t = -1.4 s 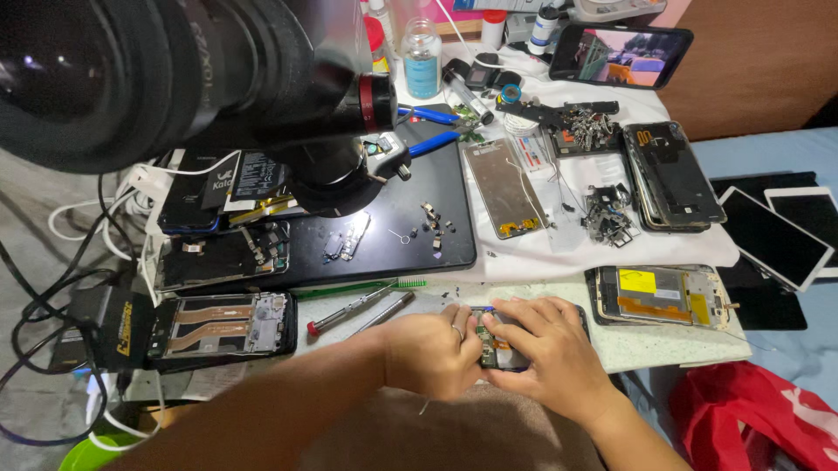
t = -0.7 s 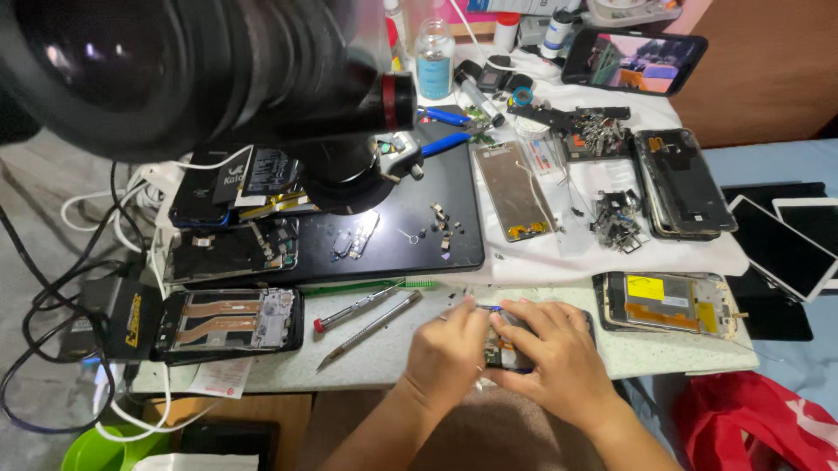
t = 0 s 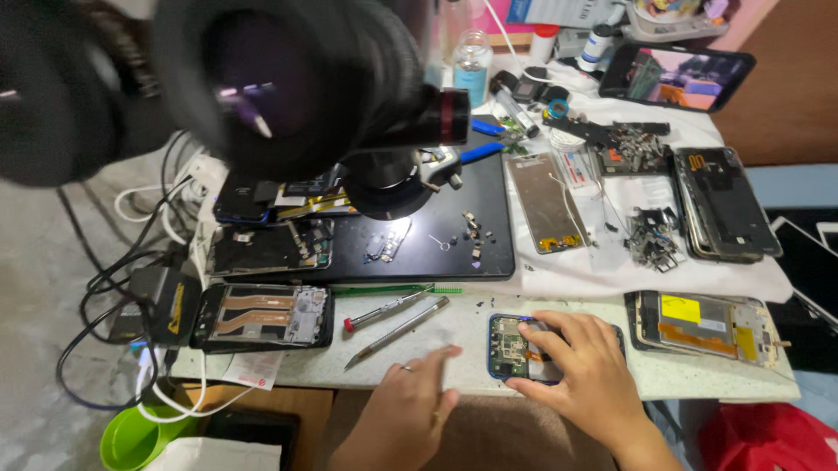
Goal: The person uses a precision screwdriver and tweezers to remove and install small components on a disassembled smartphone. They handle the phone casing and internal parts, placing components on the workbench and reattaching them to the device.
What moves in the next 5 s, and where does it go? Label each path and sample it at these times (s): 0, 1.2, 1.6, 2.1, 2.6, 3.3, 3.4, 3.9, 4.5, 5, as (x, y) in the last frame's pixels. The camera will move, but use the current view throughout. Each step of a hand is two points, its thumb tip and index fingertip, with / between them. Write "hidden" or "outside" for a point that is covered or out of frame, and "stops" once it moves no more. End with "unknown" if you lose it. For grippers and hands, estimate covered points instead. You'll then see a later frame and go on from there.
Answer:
blue smartphone frame: (553, 349) (565, 360) (566, 365) (568, 369) (561, 355) (565, 357) (565, 360) (569, 364) stops
flat silver tweezers: (437, 408) (461, 369) (455, 367) (451, 367) (461, 358) (506, 295) stops
gray metal precision screwdriver: (397, 332) (397, 332) (397, 332) (397, 332) (397, 332) (410, 314) (408, 307) (456, 314) (515, 315) (523, 317)
left hand: (451, 394)/(453, 353) (482, 360)/(477, 353) (481, 362)/(473, 359) (476, 368)/(469, 363) (457, 375)/(461, 356) (385, 335)/(382, 336) (394, 333)/(385, 330) (490, 344)/(497, 332) (517, 340)/(515, 327) (521, 340)/(521, 329)
right hand: (514, 383)/(527, 328) (514, 387)/(533, 351) (517, 383)/(529, 365) (515, 376)/(529, 373) (515, 374)/(528, 348) (512, 372)/(529, 351) (511, 371)/(529, 355) stops

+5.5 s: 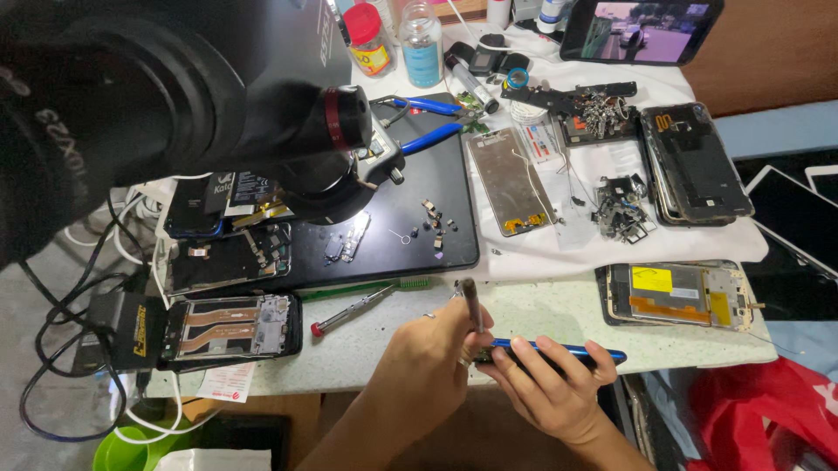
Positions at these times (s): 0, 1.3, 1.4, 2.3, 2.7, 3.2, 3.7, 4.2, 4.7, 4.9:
blue smartphone frame: (549, 353) (541, 350) (540, 352) (542, 354) (544, 355) (545, 376) (560, 358) (561, 368) stops
gray metal precision screwdriver: (473, 309) (417, 331) (417, 337) (413, 321) (404, 347) (383, 362) (418, 374) (425, 394) (429, 391) (435, 376)
left hand: (485, 338)/(482, 321) (454, 337)/(454, 332) (454, 341)/(453, 336) (454, 333)/(452, 332) (458, 351)/(452, 345) (444, 353)/(433, 344) (465, 354)/(460, 343) (476, 375)/(469, 371) (476, 375)/(471, 368) (475, 371)/(475, 364)
right hand: (489, 364)/(498, 354) (485, 364)/(496, 351) (484, 362)/(496, 352) (485, 364)/(497, 356) (489, 367)/(501, 359) (510, 380)/(502, 367) (536, 362)/(523, 332) (530, 368)/(519, 351) (526, 373)/(520, 354) (525, 375)/(517, 355)

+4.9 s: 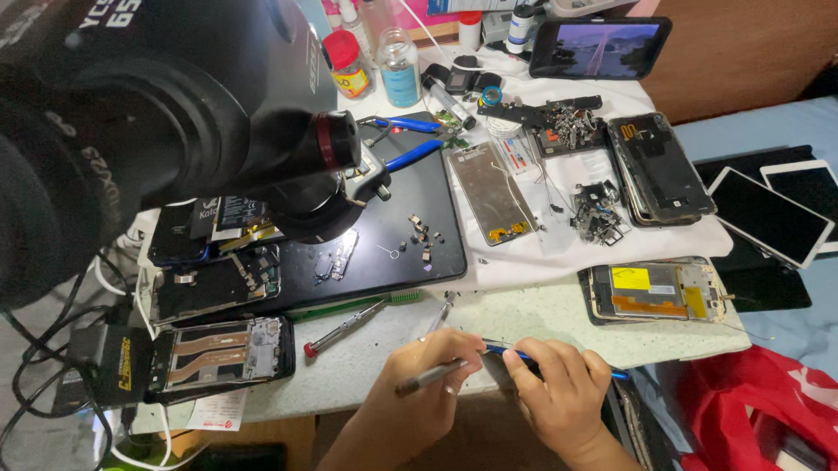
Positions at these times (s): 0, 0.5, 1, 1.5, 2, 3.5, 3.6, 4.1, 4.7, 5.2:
blue smartphone frame: (550, 361) (551, 357) (552, 346) (551, 346) (550, 346) (548, 346) (554, 344) (576, 362) (521, 358) (490, 332)
flat silver tweezers: (437, 319) (437, 319) (437, 319) (437, 319) (437, 319) (437, 319) (437, 319) (431, 339) (427, 341) (401, 337)
gray metal precision screwdriver: (433, 375) (456, 339) (438, 364) (439, 392) (440, 312) (403, 332) (396, 324) (399, 319) stops
left hand: (472, 368)/(471, 360) (481, 351)/(479, 351) (477, 349)/(473, 343) (465, 358)/(471, 352) (474, 333)/(469, 324) (362, 355)/(363, 352) (358, 354)/(359, 350) (419, 394)/(426, 384) (394, 373)/(403, 354) (400, 291)/(384, 257)
right hand: (519, 371)/(509, 351) (522, 368)/(511, 344) (517, 354)/(511, 337) (520, 351)/(512, 336) (519, 363)/(510, 340) (517, 349)/(529, 330) (521, 347)/(534, 322) (574, 339)/(570, 316) (564, 353)/(559, 337) (516, 345)/(524, 317)

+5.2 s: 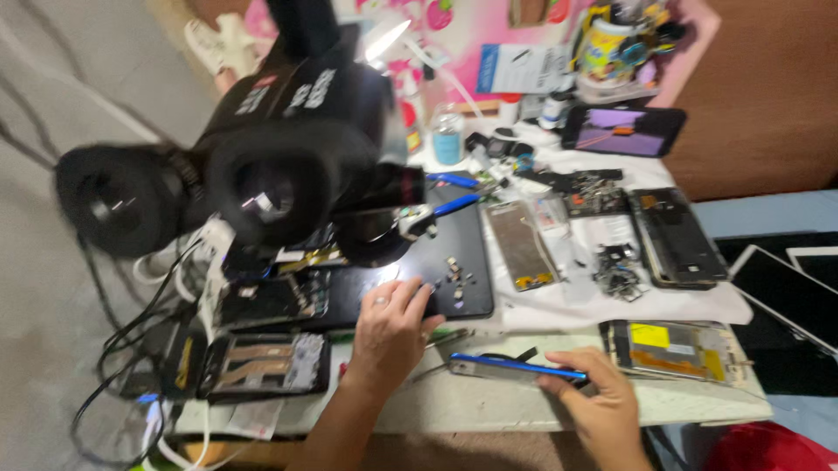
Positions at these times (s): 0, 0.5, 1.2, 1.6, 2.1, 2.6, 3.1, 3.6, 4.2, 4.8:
blue smartphone frame: (517, 370) (509, 341) (529, 351) stops
left hand: (438, 320)/(427, 288) (434, 326)/(437, 316) (559, 358)/(559, 350) (559, 372)/(565, 360) (563, 374)/(572, 360) (560, 376)/(572, 358) (566, 377)/(578, 360) (564, 370)/(577, 349) (566, 372)/(578, 354) (555, 366)/(573, 356)
right hand: (542, 386)/(550, 359) (542, 353)/(547, 344) (549, 368)/(556, 362) stops

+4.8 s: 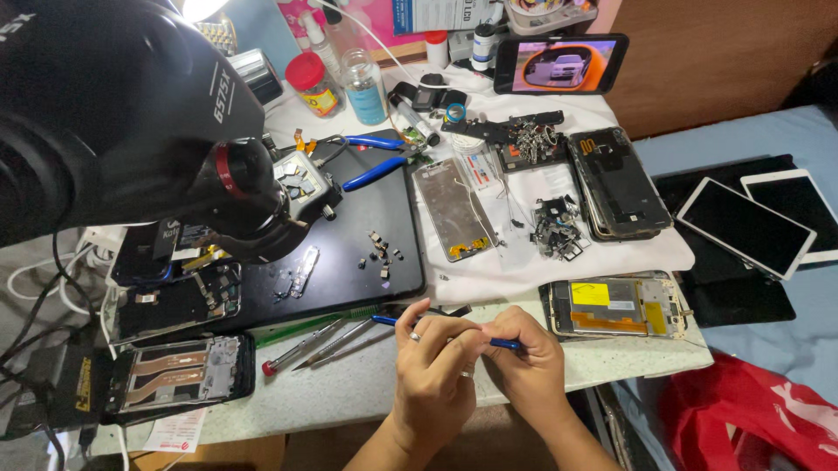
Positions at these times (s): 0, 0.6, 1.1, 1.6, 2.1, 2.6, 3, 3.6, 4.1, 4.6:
blue smartphone frame: (448, 332) (449, 326) (450, 324) (454, 321) (456, 321) (461, 321) (470, 305) (466, 304) (453, 323) (445, 335)
flat silver tweezers: (363, 344) (363, 344) (363, 344) (363, 344) (363, 344) (363, 344) (342, 350) (351, 361) (319, 355) (362, 413)
left hand: (467, 349)/(481, 338) (476, 344)/(484, 335) (482, 328)/(481, 329) (465, 330)/(464, 317) (422, 335)/(416, 330) (319, 297)/(327, 274) (334, 369)/(339, 352) (333, 378)/(342, 356) (334, 377)/(336, 363) (404, 406)/(407, 377)
right hand: (477, 344)/(485, 336) (481, 338)/(489, 336) (482, 336)/(492, 339) (482, 332)/(488, 328) (484, 335)/(490, 328) (509, 324)/(498, 319) (534, 310)/(521, 303) (519, 311)/(513, 297) (504, 323)/(495, 311) (489, 322)/(483, 309)

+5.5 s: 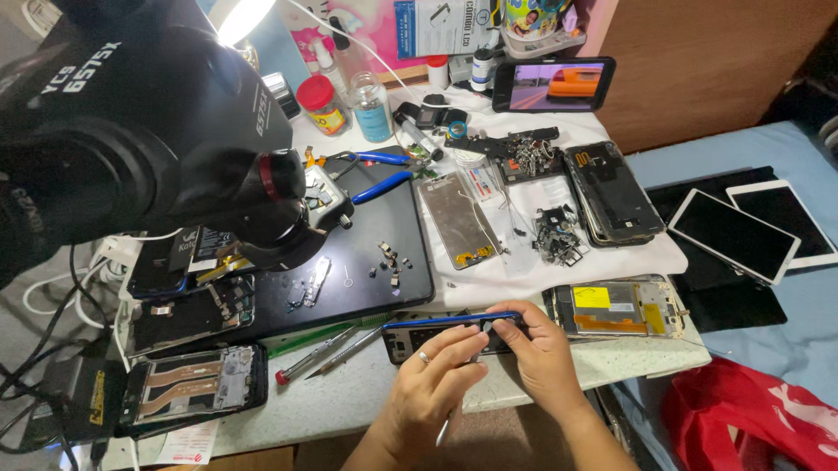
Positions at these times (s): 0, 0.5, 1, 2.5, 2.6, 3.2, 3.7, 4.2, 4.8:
blue smartphone frame: (452, 335) (453, 333) (456, 331) (453, 329) (453, 329) (450, 330) (447, 336) (444, 341) (431, 344)
flat silver tweezers: (456, 396) (478, 390) (455, 365) (459, 390) (459, 390) (467, 396) (474, 408) (462, 416) (404, 392)
left hand: (466, 388)/(476, 365) (484, 377)/(487, 362) (462, 349)/(484, 333) (474, 364)/(478, 356) (472, 364)/(477, 356) (481, 376)/(471, 379) (484, 388)/(472, 394) (476, 386)/(461, 396) (434, 369)/(440, 370)
right hand: (496, 323)/(490, 313) (498, 318)/(492, 309) (501, 317)/(495, 309) (505, 317)/(490, 305) (503, 318)/(490, 306) (500, 322)/(491, 315) (498, 329)/(487, 323) (495, 334)/(489, 332) (484, 345)/(470, 335)

